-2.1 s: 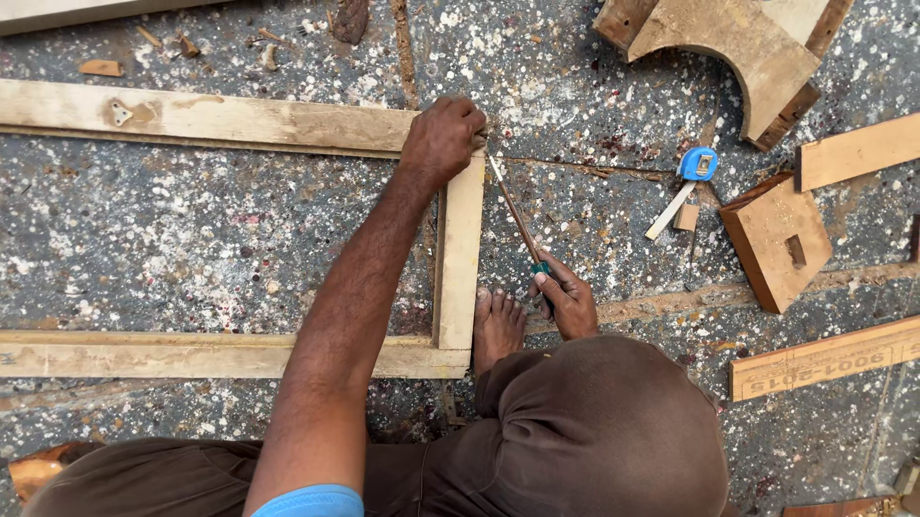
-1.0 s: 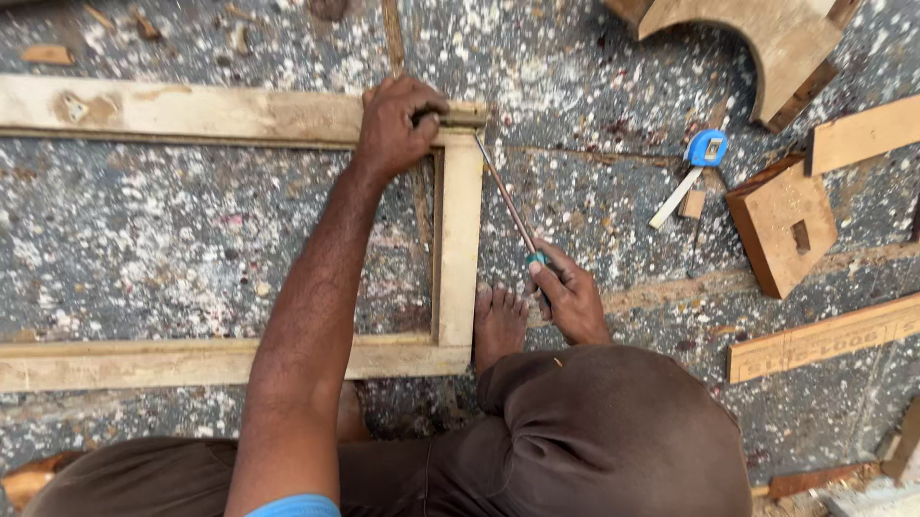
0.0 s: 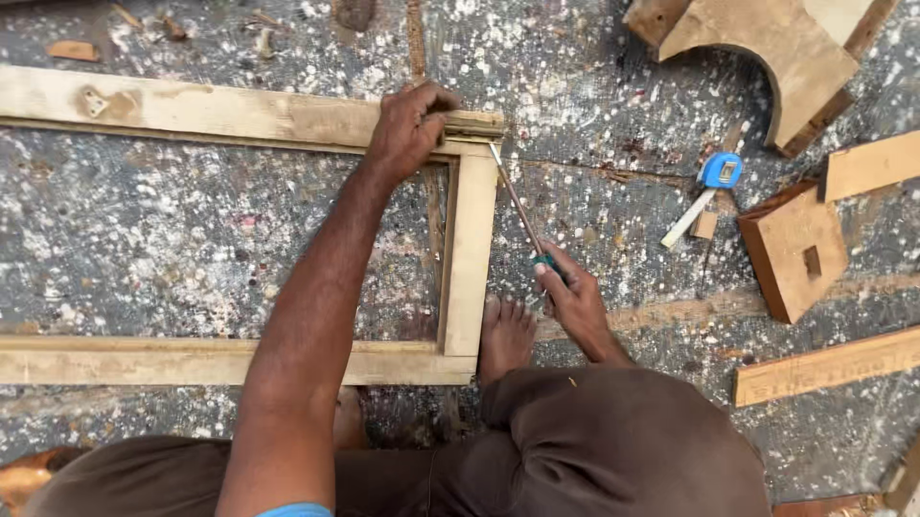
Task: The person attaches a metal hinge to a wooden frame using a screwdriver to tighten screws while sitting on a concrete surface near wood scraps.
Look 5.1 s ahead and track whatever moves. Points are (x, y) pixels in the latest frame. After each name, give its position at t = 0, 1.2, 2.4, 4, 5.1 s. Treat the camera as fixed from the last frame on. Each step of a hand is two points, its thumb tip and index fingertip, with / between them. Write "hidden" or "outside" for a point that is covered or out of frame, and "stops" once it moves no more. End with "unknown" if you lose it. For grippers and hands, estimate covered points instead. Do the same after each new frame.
screwdriver with teal handle: (529, 230) (528, 219) (582, 245) (431, 43) (445, 73)
brass sliding bolt latch: (469, 128) (439, 115) stops
left hand: (440, 104)/(453, 97) (410, 71)/(403, 84) (415, 72)/(411, 80) (428, 100)/(434, 97) (430, 103)/(434, 101)
right hand: (538, 266)/(541, 238) (532, 251)/(535, 219) (599, 307)/(609, 274) (415, 43)/outside (405, 71)/(455, 57)

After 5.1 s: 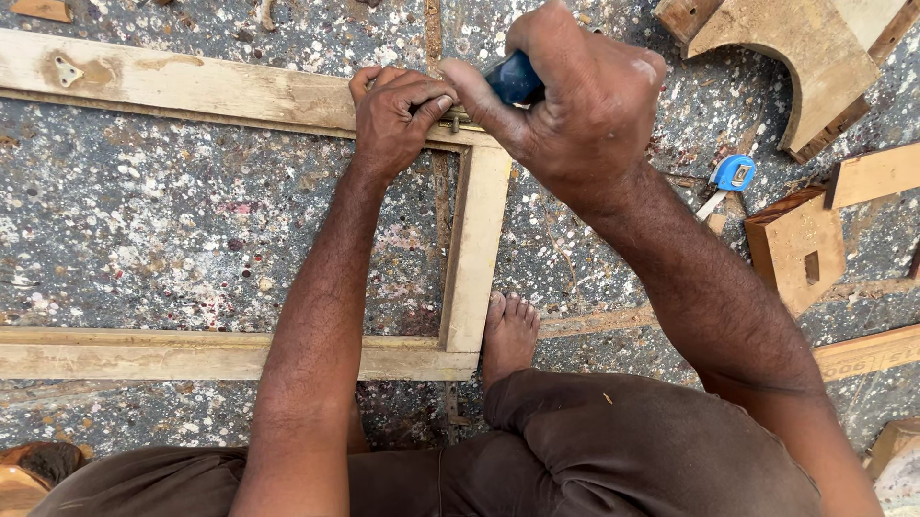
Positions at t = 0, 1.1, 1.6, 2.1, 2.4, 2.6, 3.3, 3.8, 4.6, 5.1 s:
screwdriver with teal handle: (506, 82) (505, 78) (492, 91) (452, 114) (496, 106) (470, 146) (530, 128) (496, 105) (497, 145) (597, 153)
left hand: (450, 99)/(454, 97) (424, 105)/(458, 97) (426, 107)/(455, 100) (432, 109)/(460, 99) (427, 119)/(459, 81) (426, 120)/(459, 80) (442, 107)/(464, 97) (466, 126)/(463, 115) (428, 109)/(458, 84) (430, 106)/(453, 82)
right hand: (462, 76)/(519, 66) (483, 63)/(537, 38) (454, 88)/(513, 62) (480, 65)/(465, 89) (532, 62)/(494, 124) (490, 107)/(472, 163) (659, 95)/(595, 122) (568, 46)/(544, 59) (470, 140)/(487, 154) (596, 116)/(596, 124)

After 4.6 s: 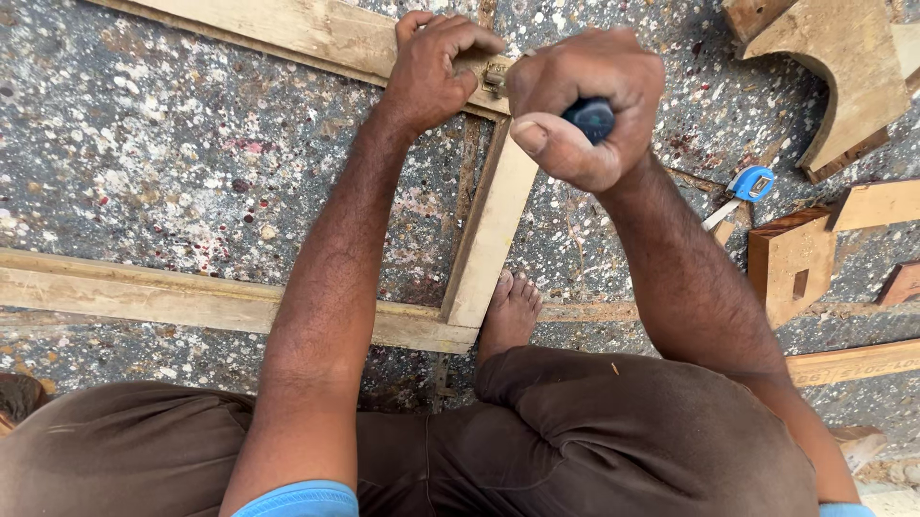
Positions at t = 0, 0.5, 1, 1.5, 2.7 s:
screwdriver with teal handle: (584, 118) (689, 141) (519, 136) (533, 167) (592, 263)
blue tape measure: (753, 184) (753, 184) (753, 184) (753, 184) (669, 157)
left hand: (461, 78)/(499, 55) (463, 74)/(492, 52) (450, 82)/(452, 68) (315, 98)/(322, 77) (427, 182)/(423, 180)
right hand: (541, 111)/(549, 129) (687, 103)/(678, 113) (495, 141)/(509, 117) (503, 175)/(536, 142) (629, 157)/(663, 132)

